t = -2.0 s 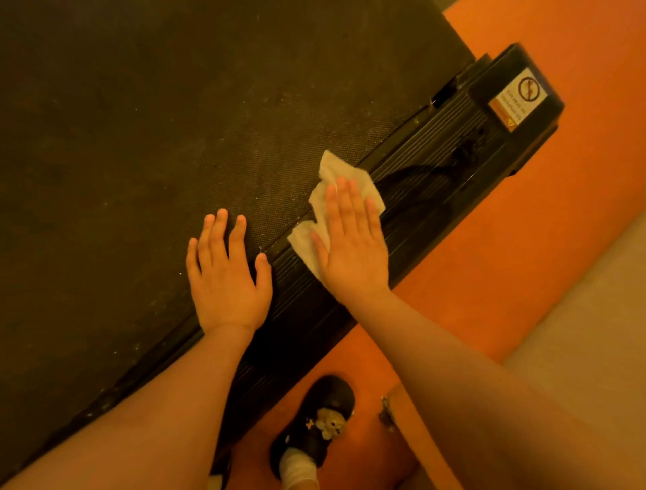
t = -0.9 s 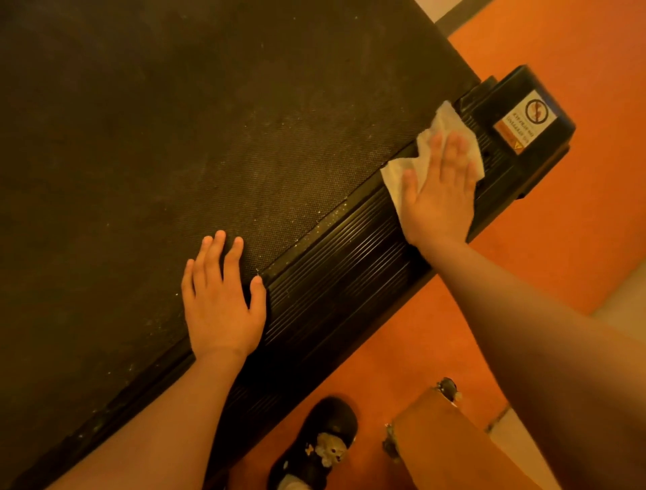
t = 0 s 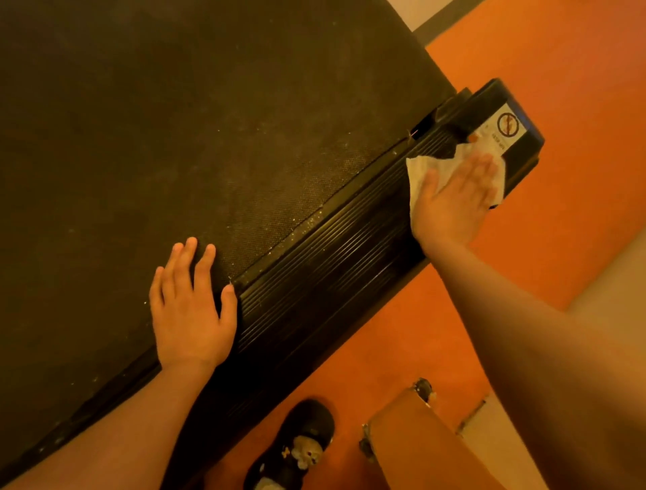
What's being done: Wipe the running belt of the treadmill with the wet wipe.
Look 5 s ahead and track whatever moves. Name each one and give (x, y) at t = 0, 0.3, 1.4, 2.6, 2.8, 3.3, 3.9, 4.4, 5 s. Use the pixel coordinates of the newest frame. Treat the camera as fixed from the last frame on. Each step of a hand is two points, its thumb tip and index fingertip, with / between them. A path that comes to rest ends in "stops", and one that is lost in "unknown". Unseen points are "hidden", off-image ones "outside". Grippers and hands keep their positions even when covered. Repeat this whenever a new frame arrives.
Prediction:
white wet wipe: (456, 180) (409, 159) (416, 236) (161, 440) (135, 420) (233, 317) (400, 188) (450, 207) (318, 249)
left hand: (226, 283)/(203, 249) (225, 283)/(202, 249) (226, 284)/(204, 249) (92, 372)/(95, 320) (32, 375)/(31, 322) (141, 367)/(149, 315) (242, 315)/(236, 275) stops
right hand: (436, 171)/(480, 154) (383, 163)/(423, 132) (407, 234)/(453, 235) (95, 465)/(192, 411) (71, 453)/(161, 380) (194, 339)/(248, 289) (377, 192)/(413, 161) (440, 202)/(484, 202) (282, 265)/(328, 223)

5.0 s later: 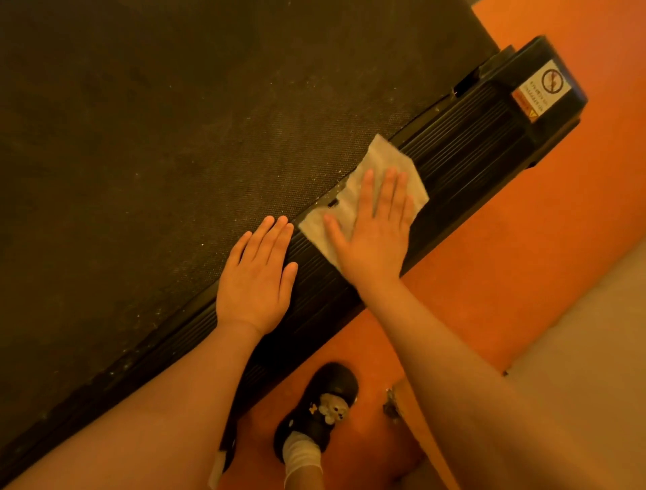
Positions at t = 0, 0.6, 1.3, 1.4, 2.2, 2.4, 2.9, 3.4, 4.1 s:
white wet wipe: (363, 199) (336, 241) (515, 270) (569, 244) hidden hidden hidden hidden hidden
left hand: (291, 259)/(283, 225) (293, 259)/(288, 219) (482, 217)/(511, 163) (549, 147)/(566, 102) unknown
right hand: (330, 212)/(373, 174) (345, 275)/(339, 231) (518, 247)/(523, 248) (561, 244)/(586, 245) unknown

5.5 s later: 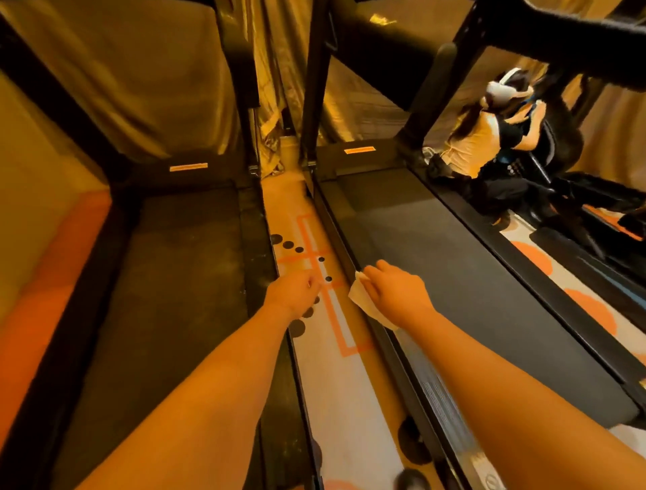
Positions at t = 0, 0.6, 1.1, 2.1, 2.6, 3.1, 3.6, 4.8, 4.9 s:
white wet wipe: (367, 300) (326, 227) (233, 191) (215, 259) (235, 308) (257, 259) (266, 213) (262, 201) (259, 197)
left hand: (316, 277)/(312, 289) (295, 235)/(283, 233) (194, 199)/(181, 201) (196, 279)/(181, 293) (227, 321)/(218, 333) (252, 262)/(248, 264) (261, 217)/(262, 221) (249, 202)/(246, 201) (246, 197)/(245, 195)
right hand: (362, 278)/(364, 273) (323, 217)/(316, 215) (222, 176)/(219, 180) (195, 254)/(192, 262) (224, 309)/(218, 314) (250, 253)/(245, 257) (264, 206)/(257, 203) (270, 195)/(265, 194) (268, 192)/(264, 191)

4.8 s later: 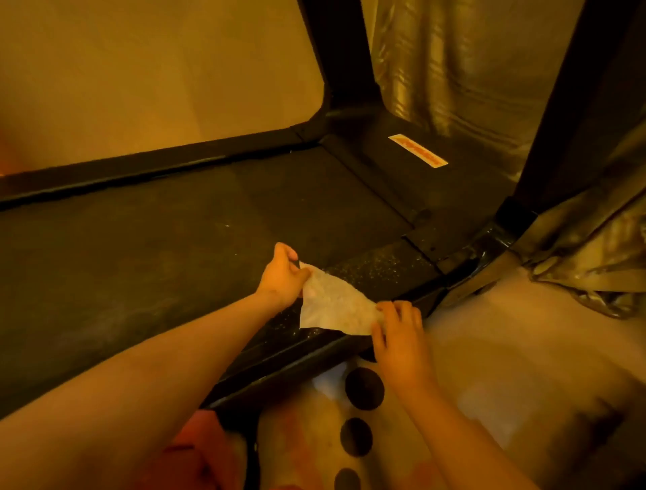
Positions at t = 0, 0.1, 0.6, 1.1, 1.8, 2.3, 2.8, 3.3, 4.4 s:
white wet wipe: (335, 304) (351, 289) (371, 275) (383, 272) (409, 261) (413, 267) (403, 283) (411, 282) (384, 272)
left hand: (306, 270)/(298, 260) (325, 254)/(322, 248) (330, 275)/(316, 259) (344, 288)/(315, 273) (344, 291)/(317, 286) (347, 289)/(319, 282) (349, 290)/(320, 279) (348, 289)/(321, 279) (345, 291)/(320, 284)
right hand: (376, 316)/(377, 300) (388, 303)/(390, 290) (384, 294)/(382, 278) (372, 274)/(367, 254) (389, 250)/(391, 234) (407, 274)/(411, 257) (393, 281)/(404, 268) (414, 278)/(432, 267) (357, 262)/(361, 243)

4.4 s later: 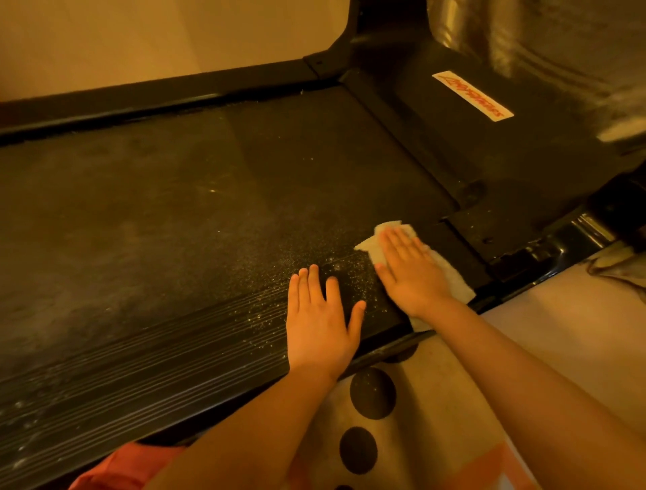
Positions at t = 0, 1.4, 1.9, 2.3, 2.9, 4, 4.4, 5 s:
white wet wipe: (416, 271) (403, 269) (438, 275) (454, 263) (378, 298) (312, 313) (308, 305) (282, 329)
left hand: (359, 298)/(326, 281) (349, 299)/(328, 282) (349, 297)/(327, 283) (351, 298)/(329, 286) (315, 294)/(304, 255) (232, 331)/(213, 298) (230, 331)/(213, 298) (215, 329)/(213, 298)
right hand: (379, 256)/(386, 226) (368, 251)/(366, 226) (428, 284)/(419, 256) (451, 274)/(445, 249) (360, 313)/(363, 281) (285, 318)/(283, 277) (268, 291)/(271, 257) (243, 328)/(243, 286)

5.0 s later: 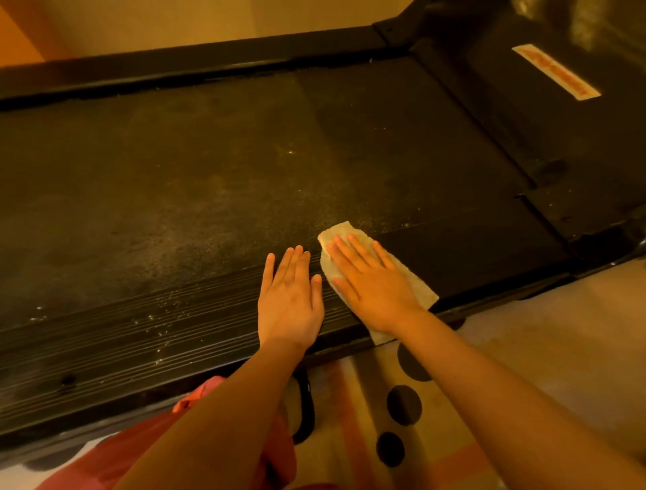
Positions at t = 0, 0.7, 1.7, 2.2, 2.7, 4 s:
white wet wipe: (371, 280) (396, 266) (459, 263) (383, 281) (440, 266) (321, 289)
left hand: (317, 272)/(305, 248) (315, 272)/(304, 248) (318, 271)/(305, 246) (316, 271)/(303, 246) (316, 270)/(302, 247) (257, 312)/(243, 281)
right hand: (339, 275)/(334, 240) (364, 258)/(363, 226) (441, 269)/(443, 241) (368, 291)/(363, 264) (426, 280)/(422, 245) (294, 292)/(291, 256)

